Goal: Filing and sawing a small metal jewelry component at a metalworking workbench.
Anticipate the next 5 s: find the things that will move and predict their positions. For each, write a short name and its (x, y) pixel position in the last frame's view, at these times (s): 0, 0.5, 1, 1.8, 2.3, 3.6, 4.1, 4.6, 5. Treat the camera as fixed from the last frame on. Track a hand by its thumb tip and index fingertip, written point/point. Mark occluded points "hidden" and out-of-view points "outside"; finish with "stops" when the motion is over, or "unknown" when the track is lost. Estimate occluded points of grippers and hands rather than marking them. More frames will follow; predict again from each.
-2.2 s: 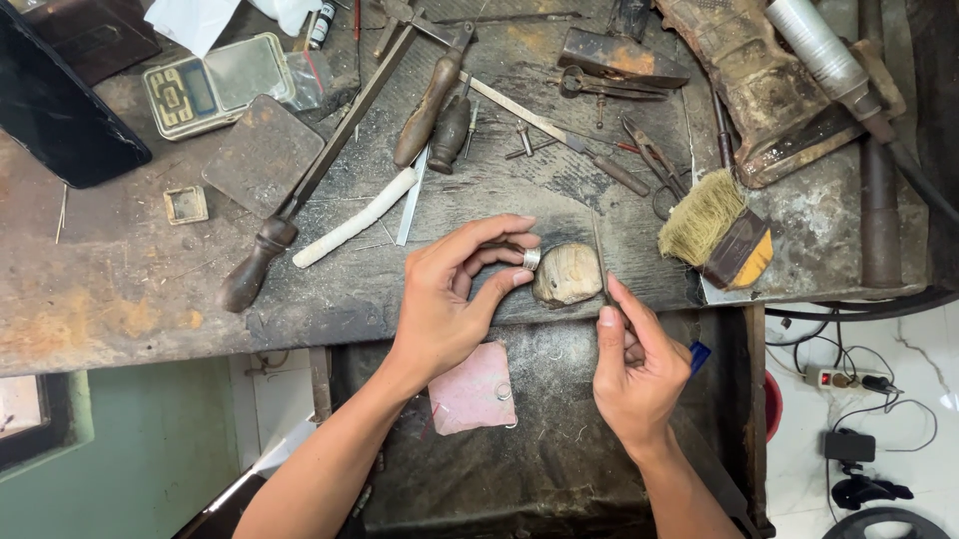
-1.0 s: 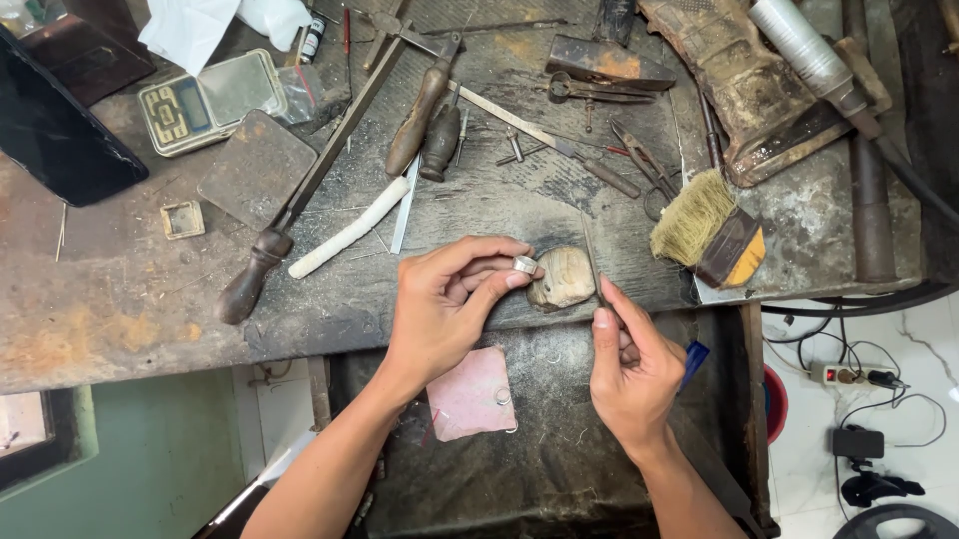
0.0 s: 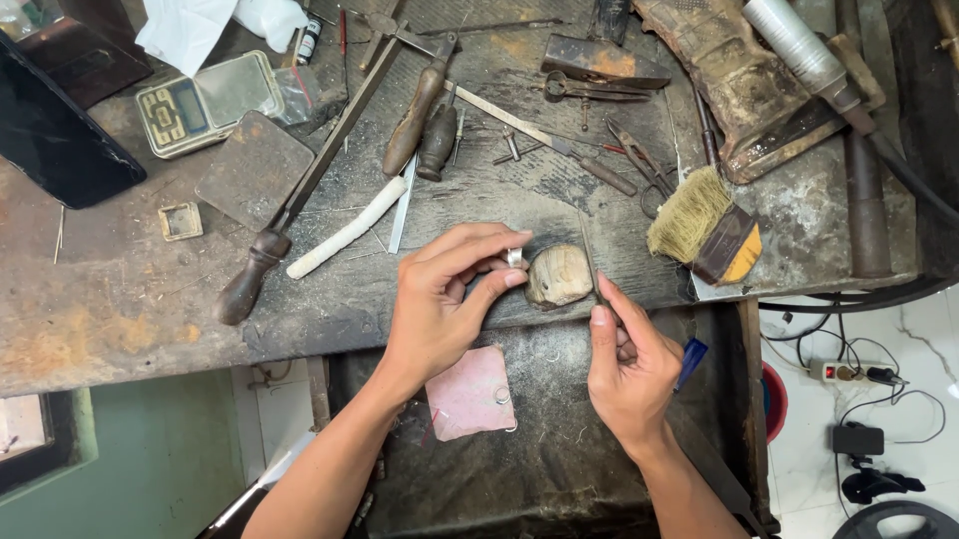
silver ring: (514, 256) (523, 256) (524, 257) (524, 260) (529, 279) hidden hidden hidden hidden
left hand: (524, 271)/(529, 239) (515, 265)/(526, 238) (512, 260)/(519, 246) (523, 277)/(521, 230) (524, 276)/(520, 233) (353, 459)/(361, 379) (363, 408)/(365, 384) (347, 426)/(362, 403) (433, 400)/(442, 374)

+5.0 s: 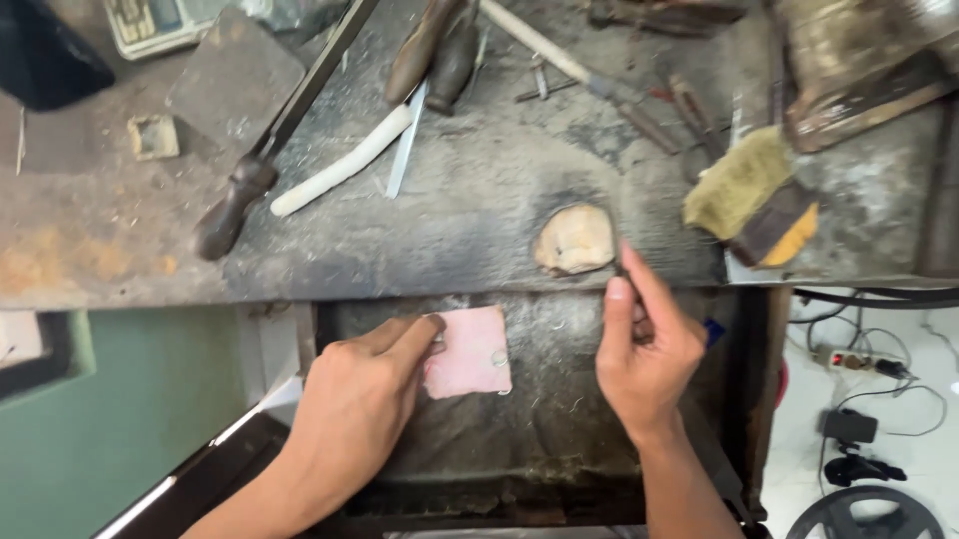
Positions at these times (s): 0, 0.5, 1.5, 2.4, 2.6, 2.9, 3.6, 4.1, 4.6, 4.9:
silver ring: hidden (428, 322) hidden (589, 245) (587, 252) (591, 244) stops
red-handled needle file: (616, 240) (610, 221) (612, 290) (585, 285) (593, 224) (588, 279) (592, 222) (591, 242) (589, 257) (594, 196)
left hand: (422, 359)/(434, 333) (424, 332)/(422, 329) (593, 259)/(592, 258) (568, 245)/(582, 256) (566, 247)/(583, 256) (570, 250)/(582, 257) (572, 246)/(579, 254) (585, 250)/(585, 250) (574, 245)/(580, 250) (573, 244)/(581, 248)
right hand: (621, 285)/(628, 249) (617, 284)/(622, 247) (614, 363)/(622, 324) (572, 376)/(577, 335) (580, 318)/(582, 273) (570, 368)/(580, 326) (576, 316)/(576, 273) (577, 334)/(577, 289) (570, 354)/(570, 308) (575, 301)/(573, 252)

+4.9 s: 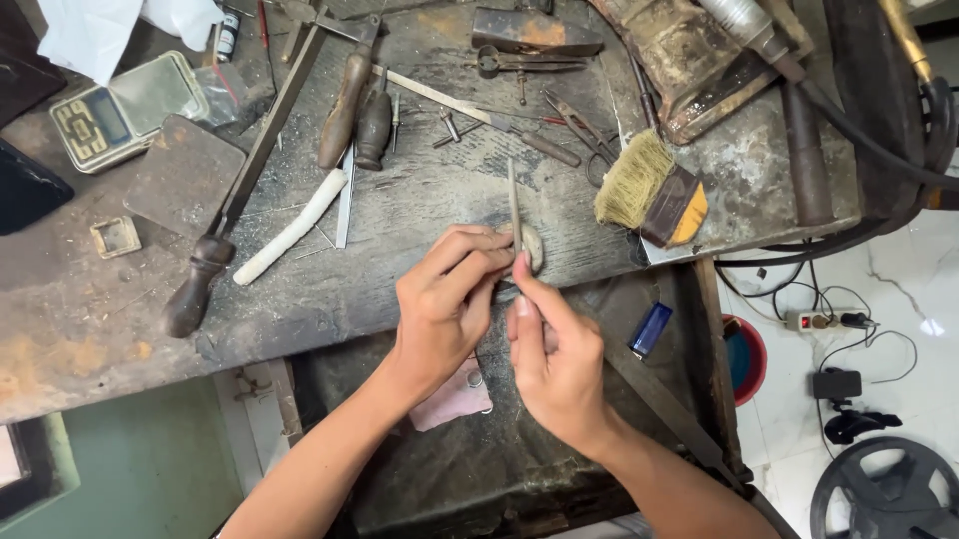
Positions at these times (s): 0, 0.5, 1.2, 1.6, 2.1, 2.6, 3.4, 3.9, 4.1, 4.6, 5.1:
red-handled needle file: (515, 214) (522, 214) (527, 280) (527, 292) (529, 281) (525, 264) (523, 280) (543, 282) (529, 282) (554, 245) (557, 242)
right hand: (520, 307)/(509, 265) (525, 308)/(515, 266) (525, 363)/(519, 326) (530, 379)/(528, 336) (531, 371)/(529, 328) (525, 349)/(524, 309) (528, 364)/(531, 323) (546, 353)/(550, 307) (531, 361)/(531, 319) (561, 322)/(563, 277) (570, 321)/(578, 278)

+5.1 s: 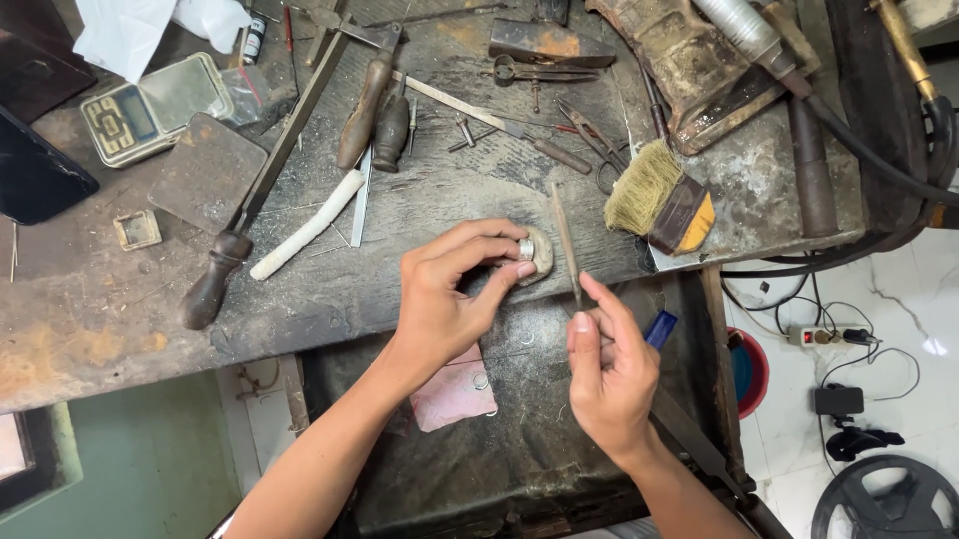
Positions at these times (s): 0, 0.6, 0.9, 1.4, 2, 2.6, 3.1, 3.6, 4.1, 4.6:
silver ring: (526, 249) (524, 248) (521, 250) (521, 251) (451, 231) (447, 238) stops
red-handled needle file: (566, 246) (558, 225) (553, 234) stops
jeweler's saw with wooden handle: (373, 81) (373, 81) (373, 81) (373, 81) (373, 81) (361, 52) (348, 307) (485, 422) (490, 425) (504, 387)
left hand: (530, 262)/(521, 257) (528, 262)/(513, 232) (529, 262)/(524, 235) (528, 263)/(519, 246) (456, 239)/(459, 223) (350, 73)/(342, 57) (328, 368)/(315, 338) (391, 497)/(397, 456) (394, 480)/(397, 453) (441, 463)/(441, 440)
right hand: (579, 323)/(587, 280) (590, 278)/(585, 258) (646, 259)/(646, 243) (638, 339)/(642, 315) (620, 358)/(622, 336) (631, 371)/(633, 356) (588, 379)/(577, 352) (642, 469)/(608, 491) (613, 472)/(612, 509) (629, 376)/(614, 384)

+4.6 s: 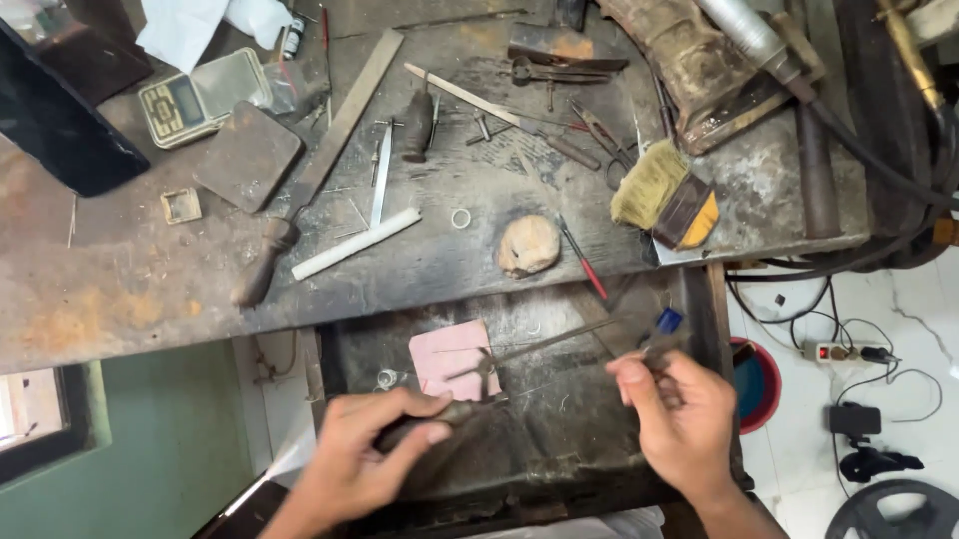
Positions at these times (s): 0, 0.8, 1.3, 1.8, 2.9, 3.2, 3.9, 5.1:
silver ring: (460, 217) (460, 217) (460, 217) (460, 217) (506, 271) (510, 272) stops
jeweler's saw with wooden handle: (509, 367) (622, 337) (606, 333) (610, 333) (564, 334) stops
white stick: (357, 244) (323, 228) (318, 218) stops
flat steel tweezers: (381, 177) (384, 157) (382, 152) (371, 167) stops
left hand: (448, 433)/(448, 413) (391, 230)/(387, 198) (393, 215)/(407, 191) (509, 388)/(475, 374) (512, 285)/(502, 266) (512, 286)/(509, 262) stops
right hand: (629, 364)/(615, 372) (607, 434)/(626, 369) (598, 431)/(608, 370) (606, 434)/(619, 373) (575, 425)/(569, 373) (572, 422)/(566, 370) stops

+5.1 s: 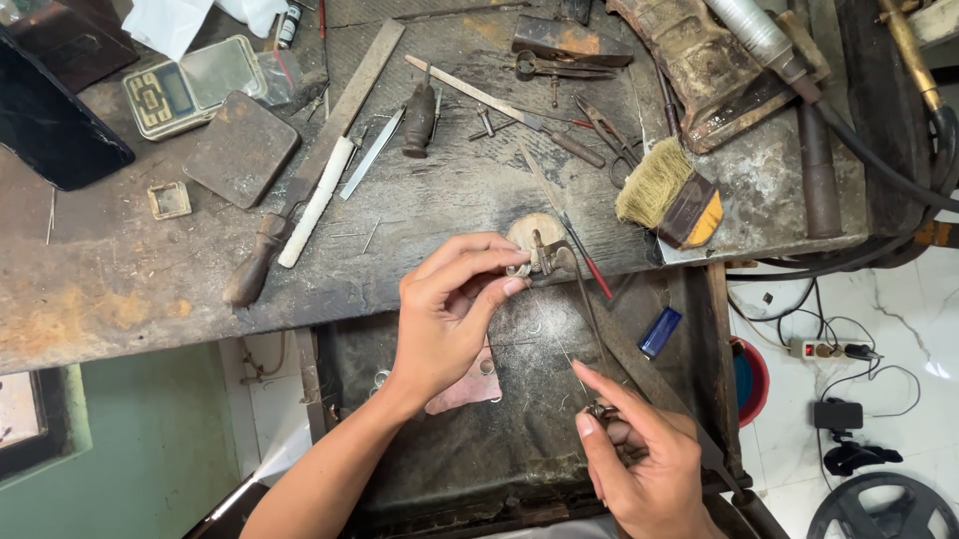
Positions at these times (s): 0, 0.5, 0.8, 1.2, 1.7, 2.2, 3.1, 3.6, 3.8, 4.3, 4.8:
silver ring: (521, 269) (524, 284) (525, 285) (528, 296) (534, 357) (534, 357) (583, 396) (540, 187) (540, 187) (601, 182) (532, 184)
jeweler's saw with wooden handle: (572, 326) (573, 327) (575, 327) (577, 329) (587, 342) (617, 358) (621, 334) (601, 265) (632, 263) (665, 249) (599, 263)
left hand: (520, 280)/(526, 260) (525, 289)/(536, 276) (528, 299)/(526, 261) (533, 311)/(544, 273) (512, 287)/(520, 271) (539, 432)/(567, 421) (583, 409)/(584, 393) (525, 208)/(517, 201) (517, 200)/(516, 185) (589, 185)/(607, 190) (535, 200)/(526, 157)
right hand: (582, 416)/(575, 365) (584, 415)/(576, 364) (586, 416)/(578, 363) (591, 417)/(583, 369) (592, 430)/(588, 379) (629, 441)/(625, 391) (632, 418)/(629, 366) (610, 359)/(604, 305) (627, 349)/(631, 296) (662, 346)/(666, 294) (604, 346)/(601, 296)

